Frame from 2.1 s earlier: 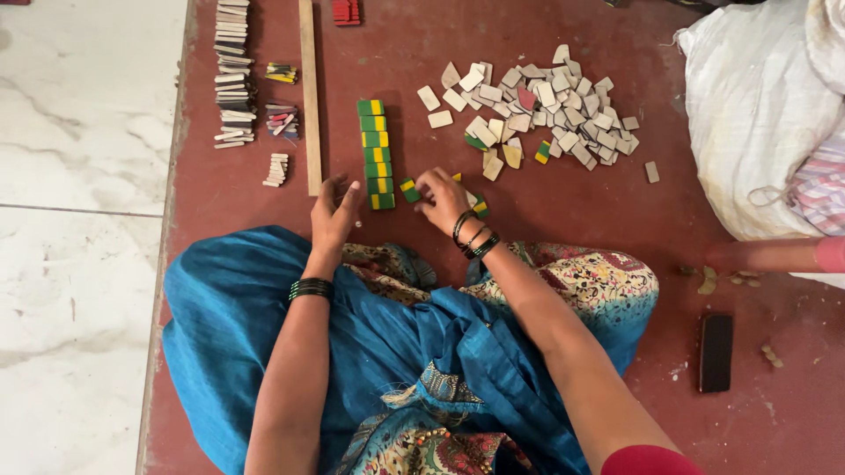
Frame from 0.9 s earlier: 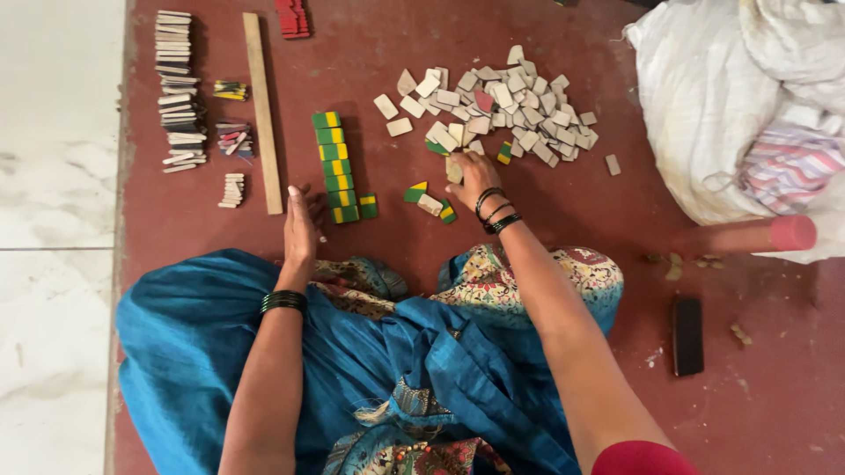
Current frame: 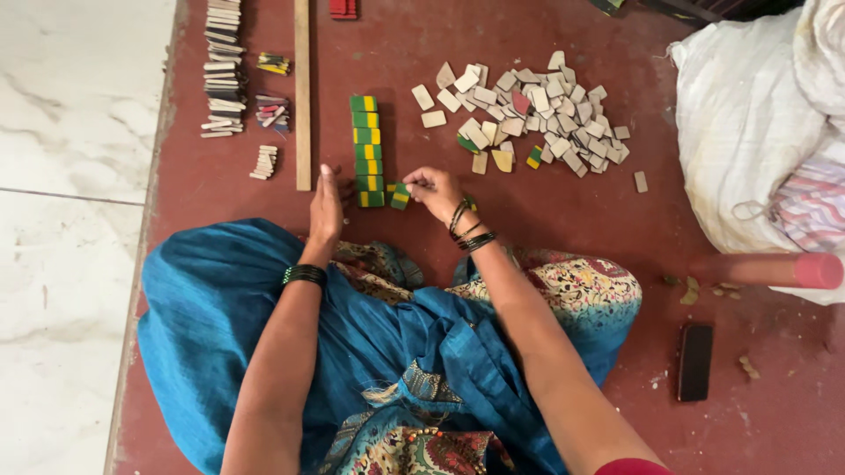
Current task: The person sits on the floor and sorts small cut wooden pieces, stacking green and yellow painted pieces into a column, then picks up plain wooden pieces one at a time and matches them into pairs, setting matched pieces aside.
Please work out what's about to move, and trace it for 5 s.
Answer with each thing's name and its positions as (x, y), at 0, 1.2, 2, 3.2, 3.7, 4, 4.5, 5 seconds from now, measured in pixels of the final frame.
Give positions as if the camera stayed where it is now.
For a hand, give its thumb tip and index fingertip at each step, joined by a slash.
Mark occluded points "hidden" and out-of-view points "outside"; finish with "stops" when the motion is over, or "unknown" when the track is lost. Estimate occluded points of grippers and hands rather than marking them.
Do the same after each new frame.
green tile with yellow stripe: (396, 197) (396, 197) (396, 197) (396, 197) (396, 197) (386, 193) (389, 209) (368, 220)
green tile with yellow stripe: (466, 210) (466, 210) (411, 198) (384, 192) (384, 192) (387, 192) (390, 209) (368, 219)
plain-backed green and yellow tile: (452, 200) (452, 200) hidden (447, 195) (400, 187) (388, 190) (390, 209) (368, 219)
left hand: (323, 165)/(339, 163) (307, 170)/(326, 169) (308, 165)/(327, 165) (306, 167)/(328, 164) (342, 192)/(326, 186) (361, 217)/(336, 190) (362, 210)/(341, 179) (364, 223)/(338, 188)
right hand: (402, 185)/(400, 176) (445, 183)/(444, 164) (405, 211)/(416, 183) (441, 204)/(448, 185) (403, 188)/(400, 168) (397, 194)/(386, 174) (389, 208)/(396, 197) (374, 216)/(386, 216)

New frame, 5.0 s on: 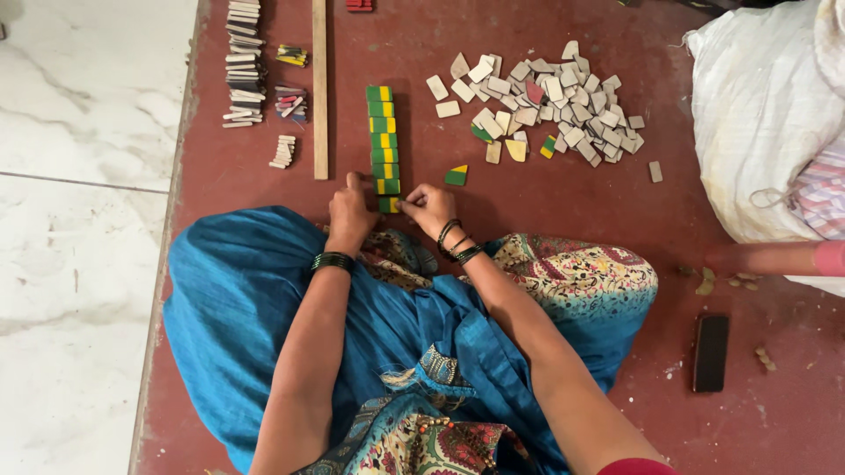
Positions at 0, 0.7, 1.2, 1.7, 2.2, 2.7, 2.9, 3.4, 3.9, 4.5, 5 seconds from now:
column of green and yellow pieces: (384, 145) (384, 145) (384, 145) (384, 145) (384, 145) (384, 145) (384, 145) (381, 145) (378, 135) (371, 112) (366, 89)
tan-backed green and yellow tile: (494, 152) (494, 152) (496, 150) (464, 155) (389, 202) (385, 201) (386, 200) (384, 199) (382, 189) (373, 165) (357, 141)
left hand: (385, 209)/(360, 174) (386, 211)/(362, 179) (391, 210)/(360, 176) (388, 214)/(362, 168) (392, 219)/(364, 168) (383, 213)/(363, 169) (382, 204)/(364, 165) (382, 205)/(360, 161) (373, 208)/(346, 155) (356, 190)/(333, 144) (365, 204)/(359, 200)
right hand: (395, 202)/(406, 202) (408, 200)/(412, 191) (476, 147)/(499, 136) (471, 158)/(467, 142) (401, 199)/(399, 191) (397, 211)/(398, 193) (395, 213)/(406, 195) (391, 209)/(403, 179) (382, 199)/(389, 147) (370, 178)/(377, 122) (354, 157)/(362, 99)

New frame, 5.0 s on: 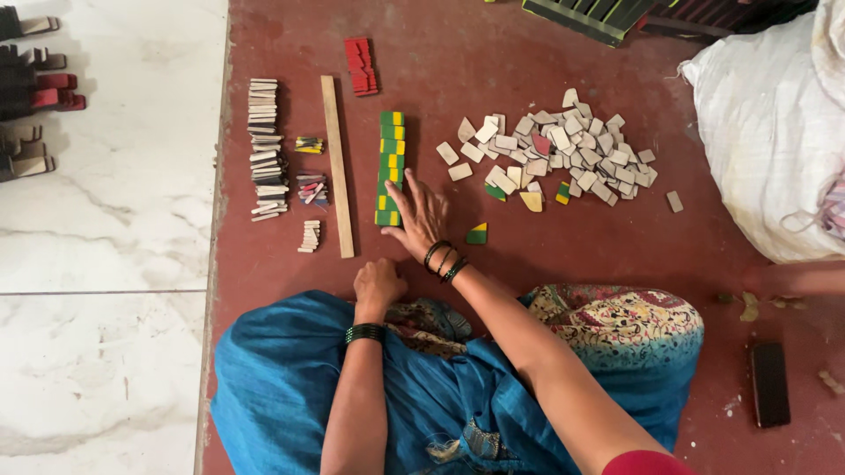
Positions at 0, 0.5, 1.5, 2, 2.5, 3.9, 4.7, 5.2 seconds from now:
column of green and yellow pieces: (391, 169) (389, 143) (390, 80) (394, 89) stops
tan-backed green and yellow tile: (387, 218) (387, 191) (399, 126) (400, 132) stops
left hand: (399, 276)/(393, 272) (404, 270)/(399, 270) (413, 260)/(412, 261) (419, 255)/(418, 247) (431, 264)/(423, 249) (468, 267)/(453, 239) (483, 277)/(469, 237) (484, 278)/(471, 239)
right hand: (385, 234)/(390, 182) (383, 207)/(391, 153) (398, 144)/(398, 85) (547, 159)/(552, 141) (616, 188)/(614, 186) (484, 224)/(494, 201) (615, 204)/(617, 176) (679, 198)/(683, 180)

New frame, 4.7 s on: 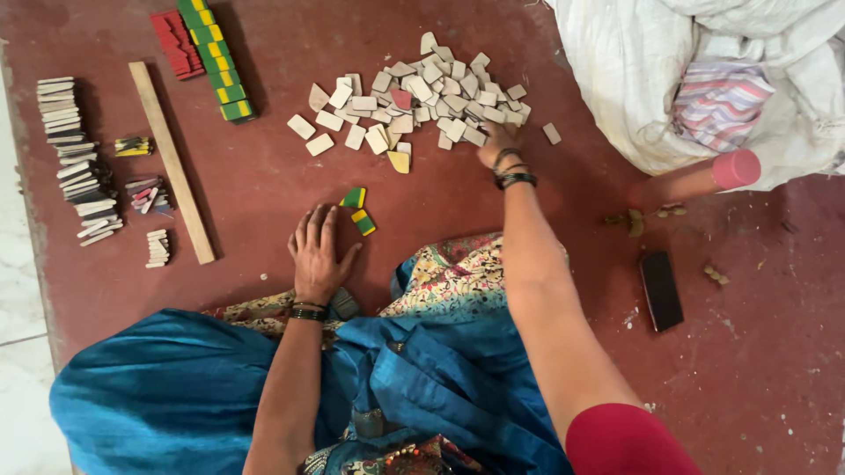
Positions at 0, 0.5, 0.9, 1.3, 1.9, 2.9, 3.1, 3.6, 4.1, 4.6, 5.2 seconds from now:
rounded green piece with yellow edge: hidden hidden hidden hidden (342, 207) (295, 207) stops
green tile with yellow stripe: (363, 222) (363, 222) (363, 222) (363, 222) (349, 222) (340, 206) (328, 179) (258, 109) (244, 109) stops
plain rectangular wooden tile: (551, 133) (552, 122) (523, 113) hidden hidden hidden hidden hidden hidden hidden hidden
left hand: (357, 245)/(331, 207) (358, 246)/(331, 209) (362, 239)/(334, 204) (363, 243)/(336, 207) (293, 272)/(280, 249) (289, 247)/(294, 225) (292, 243)/(291, 222) (286, 232)/(283, 213) (285, 230)/(282, 208) (297, 246)/(291, 216) (298, 251)/(301, 218)
right hand: (487, 144)/(484, 114) (546, 125)/(548, 107) (514, 119)/(519, 95) (425, 143)/(426, 104) (344, 234)/(336, 192) (334, 214)/(329, 190) (321, 192)/(317, 166) (257, 116)/(245, 61) (272, 100)/(261, 30) (425, 180)/(429, 151) (383, 190)/(379, 142)

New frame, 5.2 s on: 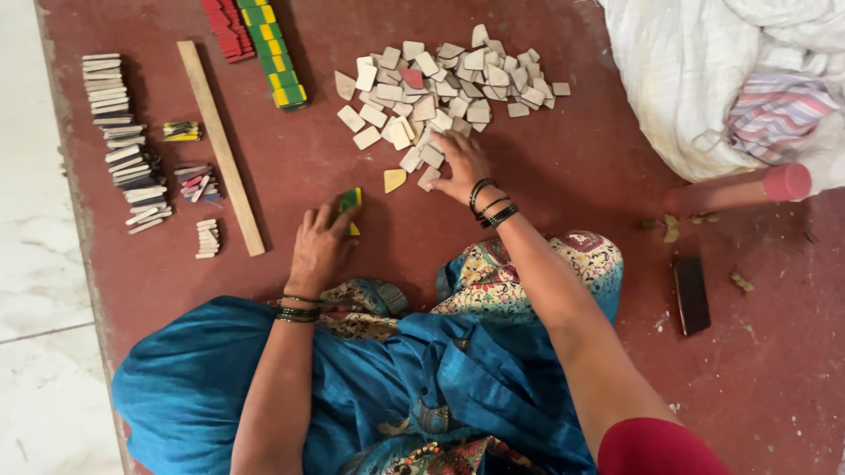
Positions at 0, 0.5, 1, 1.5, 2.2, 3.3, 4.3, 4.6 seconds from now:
green piece with pointed yellow tip: (351, 228) (353, 226) (351, 228) (376, 218) (425, 253) (414, 248) (394, 208) (375, 223)
pointed green piece with pale yellow back: (393, 179) (399, 193) (447, 192) (487, 171) (415, 215) (370, 245) (365, 239) (365, 239)
rounded green piece with yellow edge: (350, 199) (362, 203) (363, 202) (365, 205) (380, 233) (357, 240) (329, 223) (336, 223)
left hand: (351, 243)/(358, 210) (353, 237)/(340, 205) (361, 234)/(350, 212) (381, 213)/(359, 197) (374, 240)/(370, 224) (363, 251)/(357, 229) (331, 228)/(320, 221) (333, 230)/(324, 218)
right hand: (432, 184)/(434, 135) (407, 197)/(390, 182) (456, 205)/(442, 175) (491, 178)/(477, 157) (428, 220)/(412, 200) (414, 260)/(415, 229) (401, 209)/(398, 201) (388, 229)/(385, 224)

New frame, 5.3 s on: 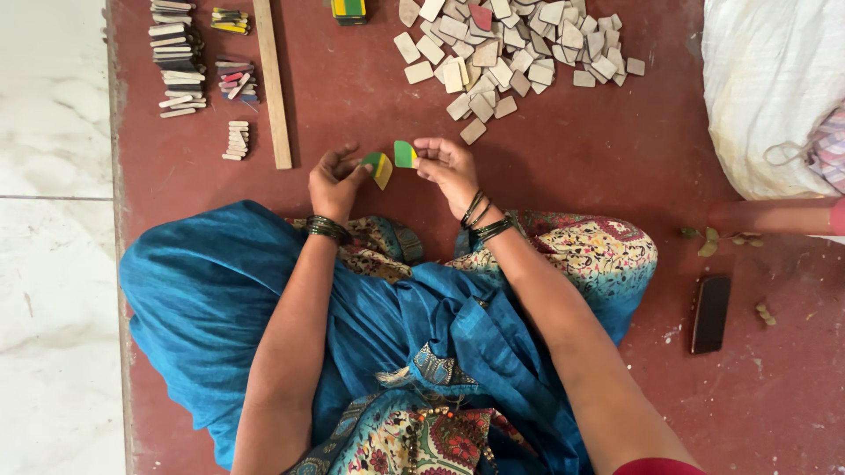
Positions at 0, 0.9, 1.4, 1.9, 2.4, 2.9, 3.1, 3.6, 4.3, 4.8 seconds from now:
green piece with pointed yellow tip: (405, 154) (402, 161) (397, 167) (374, 152) (375, 153) (382, 152) (381, 151) (372, 143) (380, 147) (379, 149)
pointed green piece with pale yellow back: (383, 174) (383, 174) (382, 175) (381, 176) (411, 155) (410, 150) (419, 145) (406, 147) (401, 152) (399, 154)
rounded green piece with yellow edge: (374, 164) (382, 159) (376, 163) (350, 153) (352, 154) (359, 152) (358, 152) (352, 157) (364, 171) (363, 173)
left hand: (368, 167)/(357, 146) (378, 163)/(382, 156) (384, 171)/(385, 171) (360, 157)/(360, 161) (361, 159)/(357, 168) (369, 158)/(367, 165) (368, 158)/(366, 165) (359, 155)/(363, 154) (367, 160)/(363, 161) (367, 162)/(363, 163)
right hand: (418, 163)/(417, 145) (407, 168)/(401, 152) (407, 169)/(398, 152) (404, 190)/(388, 166) (415, 158)/(411, 152) (417, 154)/(415, 125) (426, 145)/(424, 129) (410, 158)/(406, 150) (408, 162)/(399, 148) (406, 161)/(398, 150)

